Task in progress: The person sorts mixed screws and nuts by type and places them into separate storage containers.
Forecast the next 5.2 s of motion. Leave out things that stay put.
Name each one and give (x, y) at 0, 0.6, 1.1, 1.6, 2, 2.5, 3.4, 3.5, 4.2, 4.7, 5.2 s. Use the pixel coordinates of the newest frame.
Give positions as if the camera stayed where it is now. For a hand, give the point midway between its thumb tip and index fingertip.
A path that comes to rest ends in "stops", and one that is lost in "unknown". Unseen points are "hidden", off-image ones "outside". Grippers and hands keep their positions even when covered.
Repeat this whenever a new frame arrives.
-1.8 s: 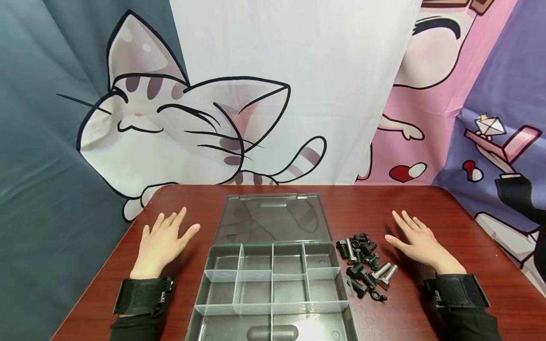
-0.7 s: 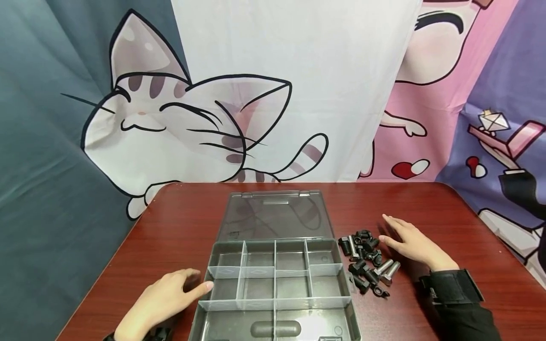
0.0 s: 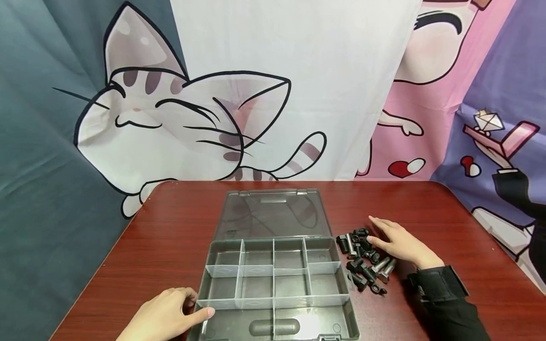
black hex bolt: (342, 243) (342, 243) (342, 243) (342, 243) (342, 245) (341, 244) (346, 237) (348, 235) (341, 229) (326, 229) (312, 228)
left hand: (196, 310) (193, 326) stops
right hand: (363, 229) (346, 232) (334, 239) (332, 245) (333, 244) (333, 244) (337, 238) (338, 236) (332, 232) (316, 233) (304, 232)

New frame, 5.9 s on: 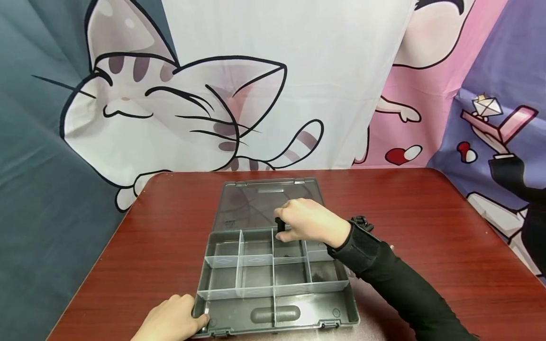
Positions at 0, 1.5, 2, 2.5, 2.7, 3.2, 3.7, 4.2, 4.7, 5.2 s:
black hex bolt: (280, 224) (260, 236) (250, 249) stops
right hand: (275, 231) (250, 240) (245, 232) (253, 228) (263, 225) (302, 210) (340, 221) (352, 249) (348, 263) (348, 268)

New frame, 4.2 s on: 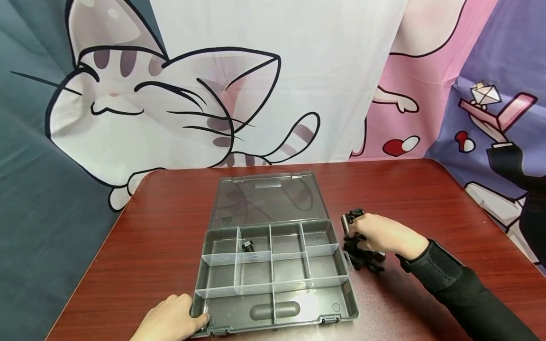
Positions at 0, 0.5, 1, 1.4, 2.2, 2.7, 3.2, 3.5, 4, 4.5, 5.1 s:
black hex bolt: (356, 262) (356, 262) (357, 263) (357, 263) (358, 248) (352, 239) (328, 233) (316, 228) (297, 225) (274, 233) (262, 234)
right hand: (351, 244) (347, 258) (347, 263) (349, 265) (352, 250) (345, 245) (325, 240) (310, 234) (289, 231) (268, 240) (257, 241)

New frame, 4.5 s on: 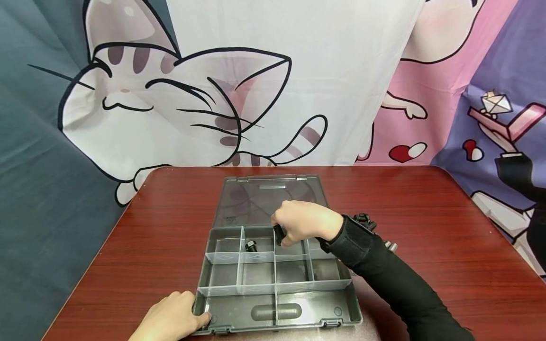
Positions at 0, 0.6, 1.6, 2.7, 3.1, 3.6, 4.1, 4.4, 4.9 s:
black hex bolt: (279, 234) (267, 234) (265, 235) (264, 243) stops
right hand: (273, 240) (262, 241) (261, 241) (262, 226) (297, 213) (335, 220) (349, 244) (348, 247) (347, 248)

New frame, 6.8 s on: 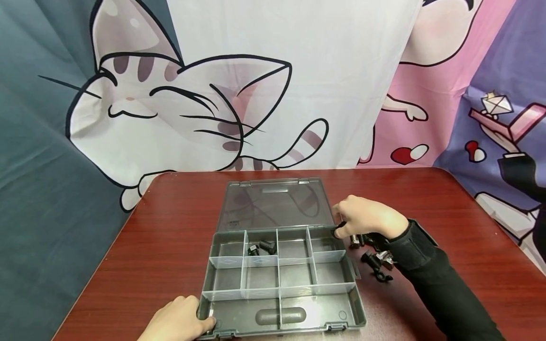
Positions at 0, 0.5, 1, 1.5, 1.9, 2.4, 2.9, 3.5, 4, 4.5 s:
black hex bolt: (340, 226) (320, 226) (302, 227) (286, 231) (275, 234) (265, 240) (264, 246) (264, 252) stops
right hand: (332, 230) (313, 227) (296, 229) (282, 233) (271, 237) (261, 239) (251, 241) (255, 236) (271, 229) (286, 225)

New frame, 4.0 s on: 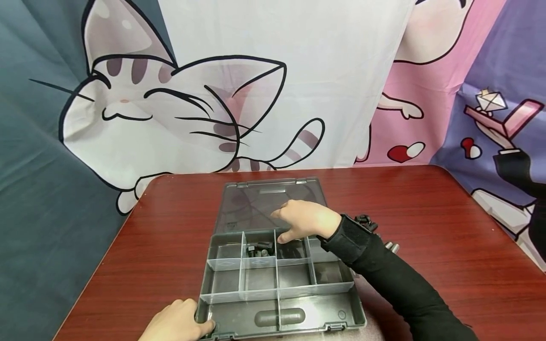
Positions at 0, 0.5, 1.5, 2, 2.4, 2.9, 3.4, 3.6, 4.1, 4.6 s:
silver bolt: (351, 232) (351, 232) (351, 232) (351, 232) (351, 232) (351, 231) (351, 234) (350, 233) (351, 227) (349, 221)
right hand: (268, 230) (284, 225) (317, 216) (333, 216) (339, 224) (341, 235) (344, 238) (343, 240) (343, 232) (342, 225)

